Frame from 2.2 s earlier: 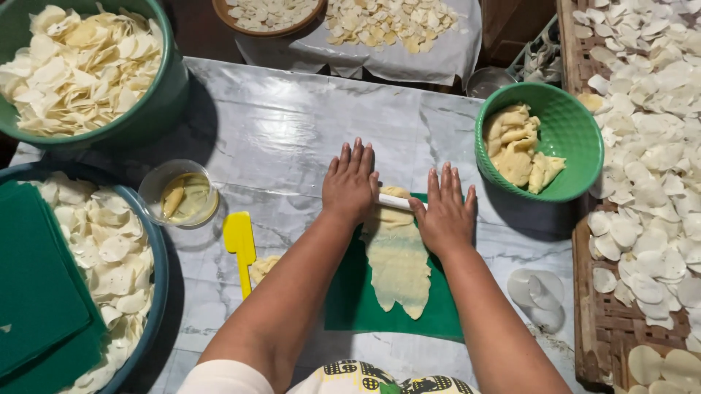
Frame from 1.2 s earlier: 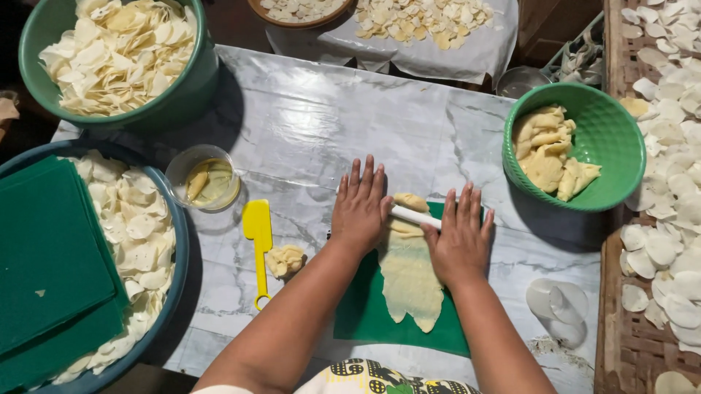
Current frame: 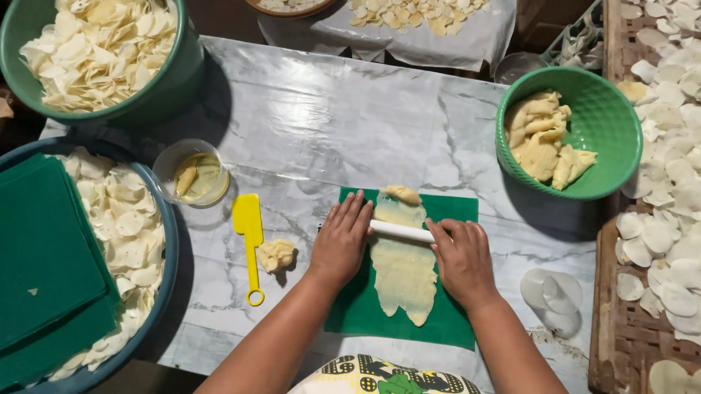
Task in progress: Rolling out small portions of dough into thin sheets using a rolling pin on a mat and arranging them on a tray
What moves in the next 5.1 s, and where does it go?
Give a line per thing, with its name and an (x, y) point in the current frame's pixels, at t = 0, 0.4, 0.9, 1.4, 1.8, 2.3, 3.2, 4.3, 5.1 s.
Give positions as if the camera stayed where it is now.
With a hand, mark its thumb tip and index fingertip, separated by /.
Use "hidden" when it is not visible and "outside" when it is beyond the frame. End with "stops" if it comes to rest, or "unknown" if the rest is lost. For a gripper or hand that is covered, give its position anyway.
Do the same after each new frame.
white rolling pin: (401, 231) (408, 215) (403, 235) (407, 215) (413, 204) (415, 205) (404, 202) (406, 240) (432, 267)
flattened dough sheet: (402, 258) (405, 259) (403, 259) (404, 261) (405, 262) (405, 262) (395, 261) (392, 270) (398, 266)
small dough scrap: hidden hidden hidden hidden (399, 188) (455, 183) (426, 265) stops
left hand: (376, 229)/(374, 206) (381, 178)/(373, 151) (375, 228)/(365, 193) (383, 181)/(372, 155) (386, 150)/(373, 125) (388, 151)/(372, 127) (364, 267)/(350, 231) (367, 247)/(368, 221) (404, 242)/(398, 208)
right hand: (426, 248)/(431, 223) (424, 186)/(442, 160) (420, 242)/(441, 209) (420, 196)/(441, 171) (402, 196)/(407, 184) (461, 180)/(461, 170) (463, 280)/(479, 262) (461, 257)/(457, 242) (442, 279)/(450, 253)

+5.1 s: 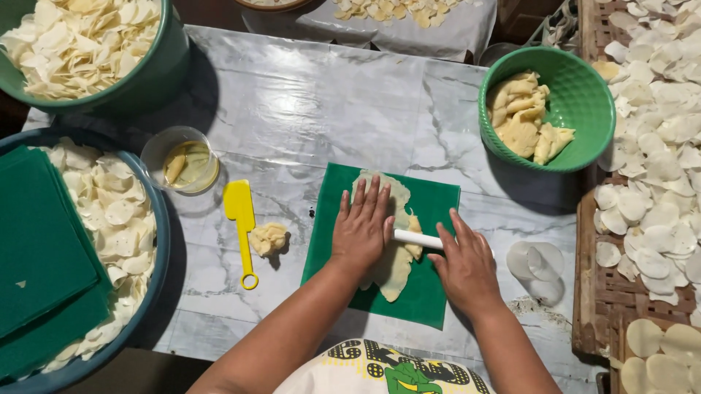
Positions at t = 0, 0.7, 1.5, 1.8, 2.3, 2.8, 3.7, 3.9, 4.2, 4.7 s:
white rolling pin: (422, 240) (419, 243) (417, 232) (422, 248) (417, 236) (420, 260) (422, 263) (421, 261) (414, 283) (416, 268)
left hand: (394, 218)/(387, 185) (398, 212)/(384, 175) (400, 195)/(390, 159) (393, 224)/(389, 190) (399, 198)/(386, 163) (397, 223)/(385, 188) (390, 236)/(387, 199) (389, 214)/(380, 177) (381, 254)/(378, 217) (391, 226)/(380, 194)
right hand: (432, 251)/(439, 226) (438, 255)/(435, 237) (428, 219)/(451, 190) (425, 254)/(445, 222) (426, 228)/(450, 198) (434, 270)/(436, 247) (431, 269)/(448, 240) (446, 230)/(462, 207) (430, 277)/(451, 247) (433, 245)/(453, 219)

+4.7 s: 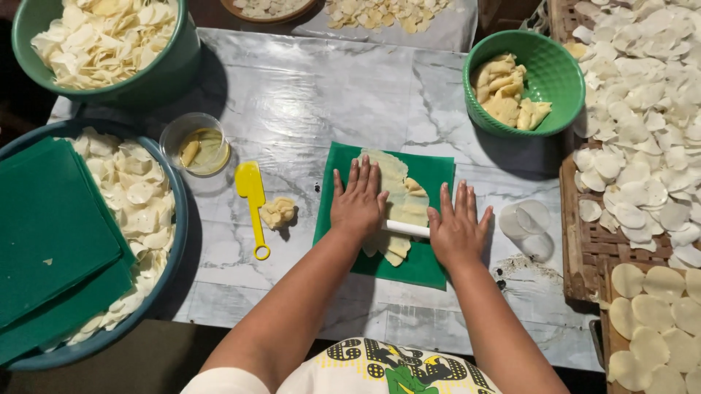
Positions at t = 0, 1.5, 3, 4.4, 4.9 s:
white rolling pin: (413, 230) (415, 194) (411, 189) (417, 168) (414, 164)
left hand: (388, 191)/(376, 164) (387, 150)/(378, 118) (378, 171)/(376, 137) (383, 155)/(376, 130) (383, 149)/(380, 124)
right hand: (428, 209)/(444, 185) (423, 206)/(425, 191) (426, 179)/(436, 164) (427, 179)/(420, 160) (412, 166)/(424, 140)

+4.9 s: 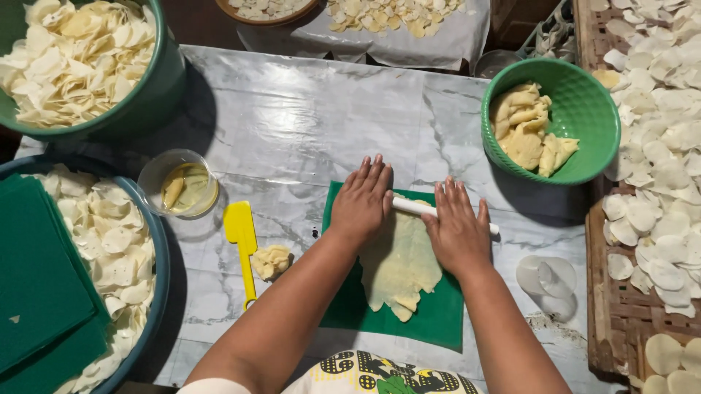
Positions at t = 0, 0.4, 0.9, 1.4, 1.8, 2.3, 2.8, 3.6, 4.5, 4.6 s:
white rolling pin: (425, 210) (425, 222) (424, 215) (420, 195) (419, 232) (419, 200) (417, 217) (407, 266) (406, 310) (403, 308)
left hand: (391, 193)/(387, 164) (386, 211)/(382, 181) (389, 205)/(380, 172) (393, 169)/(382, 143) (378, 239)/(371, 204) (390, 172)/(377, 146) (389, 200)/(375, 163) (370, 232)/(366, 197) (370, 347)/(364, 281) (369, 343)/(364, 283)
right hand: (422, 214)/(436, 183) (417, 244)/(438, 208) (418, 228)/(441, 194) (415, 187)/(443, 160) (411, 263)/(437, 224) (409, 188)/(437, 162) (407, 221)/(442, 184) (420, 246)/(438, 216) (410, 350)/(447, 298) (414, 349)/(445, 301)

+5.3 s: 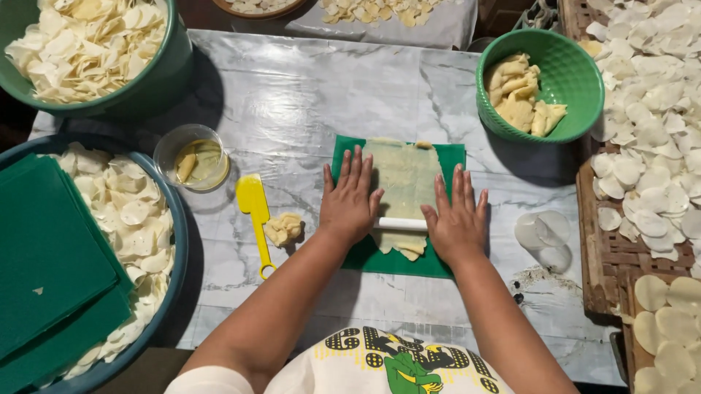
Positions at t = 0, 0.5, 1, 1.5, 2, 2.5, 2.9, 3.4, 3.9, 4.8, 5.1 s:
white rolling pin: (412, 224) (426, 207) (380, 239) (413, 197) (459, 204) (420, 198) (398, 216) (398, 217) (398, 218) (402, 240) (402, 255)
green plastic mat: (395, 207) (393, 210) (393, 209) (392, 209) (390, 211) (398, 193) stops
flattened dough sheet: (402, 196) (398, 202) (401, 200) (399, 196) (400, 195) (402, 176) (404, 174) (403, 175) (405, 176) (403, 182) (405, 186)
left hand: (382, 194)/(369, 161) (375, 262)/(375, 250) (375, 251)/(375, 248) (368, 237)/(374, 222) (371, 226)/(367, 225) (341, 206)/(354, 187) (377, 191)/(370, 163) (375, 194)/(365, 164) (374, 205)/(363, 175) (379, 216)/(367, 183) (377, 233)/(365, 199)
right hand: (422, 209)/(436, 181) (431, 256)/(442, 244) (412, 266)/(410, 255) (423, 245)/(431, 239) (441, 247)/(463, 246) (452, 223)/(458, 207) (429, 233)/(424, 211) (425, 214)/(436, 185) (427, 217)/(441, 188) (435, 224)/(447, 195) (443, 262)/(438, 242)

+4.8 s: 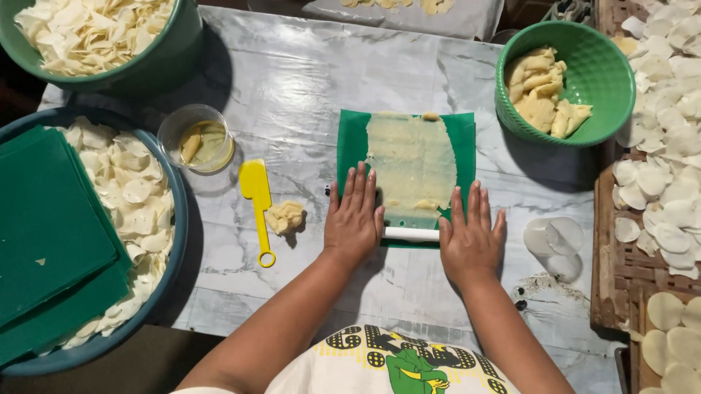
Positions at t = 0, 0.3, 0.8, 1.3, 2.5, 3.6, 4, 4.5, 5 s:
white rolling pin: (405, 233) (403, 249) (410, 194) (406, 201) (476, 211) (458, 215) (458, 215) (458, 215) (450, 213)
elongated dough lump: hidden hidden hidden hidden hidden (545, 74) (421, 149) (377, 161) hidden
left hand: (383, 206)/(373, 171) (380, 223)/(370, 188) (382, 173)/(372, 140) (385, 166)/(378, 129) (370, 201)/(354, 167) (372, 199)/(364, 167) (366, 195)/(362, 166) (375, 173)/(371, 145) (402, 168)/(394, 133)
right hand: (442, 218)/(456, 188) (446, 257)/(443, 237) (431, 218)/(451, 184) (447, 185)/(463, 158) (475, 269)/(490, 251) (548, 82)/(559, 71) (428, 143)/(425, 130) (385, 171)/(386, 163) (448, 249)/(470, 242)

